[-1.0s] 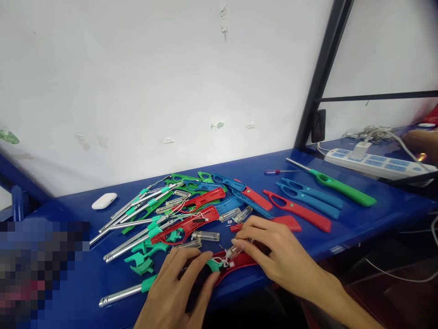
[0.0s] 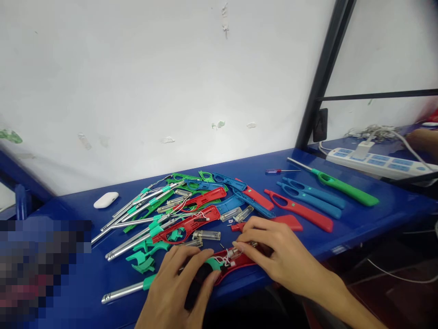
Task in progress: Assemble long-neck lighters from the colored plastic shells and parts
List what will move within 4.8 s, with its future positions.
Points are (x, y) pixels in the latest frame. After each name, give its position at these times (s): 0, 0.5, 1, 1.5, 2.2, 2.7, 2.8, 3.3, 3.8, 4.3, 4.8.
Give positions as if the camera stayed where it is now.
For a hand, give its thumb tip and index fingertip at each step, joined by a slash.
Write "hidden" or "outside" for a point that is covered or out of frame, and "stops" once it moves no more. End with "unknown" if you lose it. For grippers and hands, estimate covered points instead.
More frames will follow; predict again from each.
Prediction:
left hand: (210, 269)/(214, 254) (210, 267)/(217, 258) (209, 268)/(221, 258) (204, 269)/(225, 256) (211, 269)/(224, 256) (208, 271)/(223, 254) (208, 272)/(222, 255) (207, 269)/(217, 251) (208, 274)/(211, 236) (212, 276)/(212, 231) (199, 276)/(205, 239)
right hand: (237, 244)/(237, 252) (237, 245)/(236, 254) (240, 249)/(228, 253) (241, 248)/(229, 254) (238, 249)/(233, 251) (259, 222)/(251, 221) (263, 219)/(255, 220) (271, 216)/(260, 218) (271, 210)/(274, 200) (274, 209)/(273, 194) (303, 216)/(296, 207)

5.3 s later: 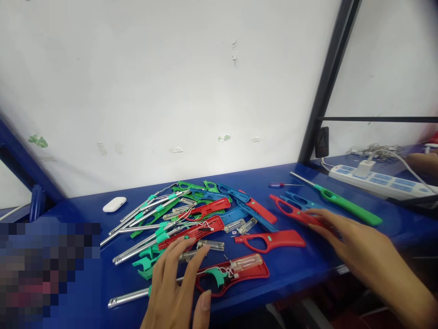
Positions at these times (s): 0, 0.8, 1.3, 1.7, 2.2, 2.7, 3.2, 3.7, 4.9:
red long-neck lighter body: (224, 278) (220, 281) (220, 281) (220, 281) (220, 281) (221, 280) (219, 281) (220, 281) (214, 281)
red plastic shell cover: (302, 216) (233, 272) (234, 271) (233, 270) (239, 266) (234, 268) (233, 269) (233, 271) (229, 278)
left hand: (200, 282)/(207, 248) (192, 282)/(203, 264) (187, 279)/(203, 265) (182, 281)/(204, 266) (180, 283)/(204, 267) (180, 282)/(204, 265) (180, 283)/(202, 268) (174, 285)/(204, 267) (191, 288)/(202, 274)
right hand: (309, 221)/(304, 216) (251, 277)/(235, 269) (249, 277)/(234, 271) (248, 275)/(233, 269) (258, 271)/(239, 262) (251, 271)/(235, 266) (248, 274)/(233, 267) (251, 276)/(230, 271) (245, 287)/(231, 266)

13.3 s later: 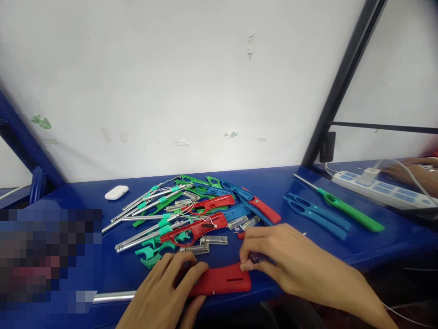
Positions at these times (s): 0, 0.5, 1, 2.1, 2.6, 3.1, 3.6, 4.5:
small screwdriver: (256, 258) (259, 249) (254, 256) hidden hidden (251, 247) (250, 245) (251, 243)
right hand: (247, 260)/(249, 270) (243, 267)/(243, 260) (284, 212)/(295, 257) (267, 208)/(277, 254) (267, 210)/(249, 231) (251, 225)/(245, 219) (258, 235)/(235, 224) (259, 227)/(240, 220)

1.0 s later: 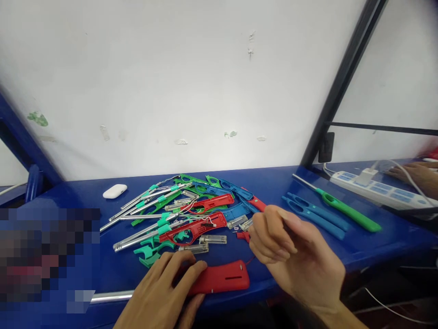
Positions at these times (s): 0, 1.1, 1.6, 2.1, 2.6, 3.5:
small screwdriver: (255, 256) hidden hidden (252, 247) (251, 244) (252, 243)
right hand: (285, 212)/(295, 257) (268, 207)/(278, 253) (268, 210)/(249, 231) (251, 225)/(245, 218) (258, 234)/(236, 223) (260, 226)/(241, 219)

